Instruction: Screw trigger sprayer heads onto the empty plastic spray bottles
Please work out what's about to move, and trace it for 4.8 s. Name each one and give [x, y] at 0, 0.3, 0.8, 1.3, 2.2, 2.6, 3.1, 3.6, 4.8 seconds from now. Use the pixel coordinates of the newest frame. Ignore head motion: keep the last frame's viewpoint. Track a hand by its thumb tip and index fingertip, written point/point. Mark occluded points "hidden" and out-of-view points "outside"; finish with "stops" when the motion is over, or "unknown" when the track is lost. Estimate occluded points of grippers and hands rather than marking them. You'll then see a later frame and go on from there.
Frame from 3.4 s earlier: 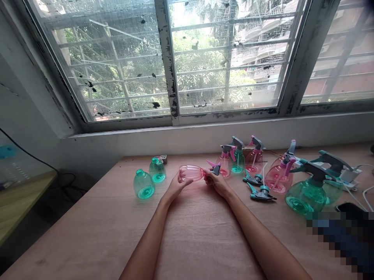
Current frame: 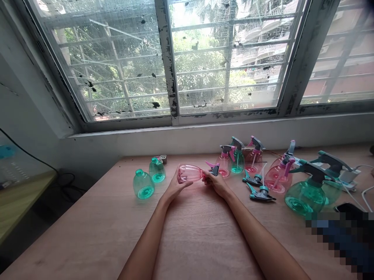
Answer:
pink spray bottle with grey and pink trigger: [193, 173] [193, 173] [193, 173] [193, 173] [194, 172] [195, 172] [195, 172] [194, 173] [202, 169]
left hand: [192, 180]/[185, 165] [191, 179]/[187, 168] [191, 179]/[187, 168] [192, 180]/[187, 167] [190, 177]/[187, 167] [189, 177]/[187, 168] [189, 177]/[186, 167] [189, 177]/[186, 167] [195, 185]/[192, 172]
right hand: [204, 171]/[202, 172] [204, 171]/[202, 172] [204, 171]/[202, 173] [204, 170]/[202, 173] [204, 170]/[203, 174] [205, 170]/[203, 173] [204, 171]/[203, 173] [205, 168]/[205, 176] [202, 166]/[208, 158]

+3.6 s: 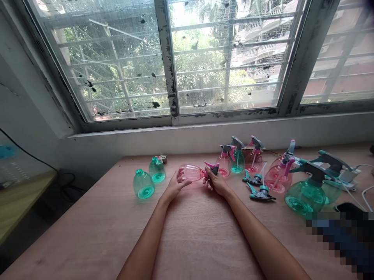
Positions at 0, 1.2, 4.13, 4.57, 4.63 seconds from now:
pink spray bottle with grey and pink trigger: [194, 173] [204, 168] [200, 167] stops
pink spray bottle with grey and pink trigger: [224, 166] [224, 166] [222, 164] [216, 162] [216, 162]
green translucent plastic bottle: [157, 170] [157, 170] [165, 167] stops
grey and teal trigger sprayer head: [254, 180] [254, 180] [244, 182] [234, 179] [233, 179]
left hand: [189, 177]/[186, 167] [196, 185]/[192, 172] [169, 170]/[161, 166] [169, 170]/[161, 166] unknown
right hand: [206, 167]/[205, 176] [203, 166]/[208, 158] [233, 174]/[237, 172] [223, 175]/[228, 174] [220, 175]/[226, 174]

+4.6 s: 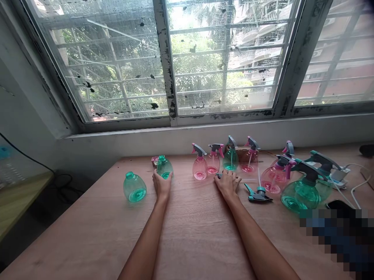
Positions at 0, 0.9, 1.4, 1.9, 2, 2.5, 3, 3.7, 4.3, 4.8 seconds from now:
green translucent plastic bottle: [164, 167] [168, 168] [169, 168] [168, 168] [169, 169] [176, 169] [176, 169] [191, 171] stops
grey and teal trigger sprayer head: [230, 179] [202, 174] [185, 190] [199, 179] [202, 175] [212, 172] stops
right hand: [218, 175]/[223, 174] [201, 174]/[201, 166] [179, 192]/[179, 179] [202, 171]/[193, 177] [204, 169]/[195, 174] [211, 165]/[207, 171] [211, 166]/[208, 169] [205, 171]/[204, 172] stops

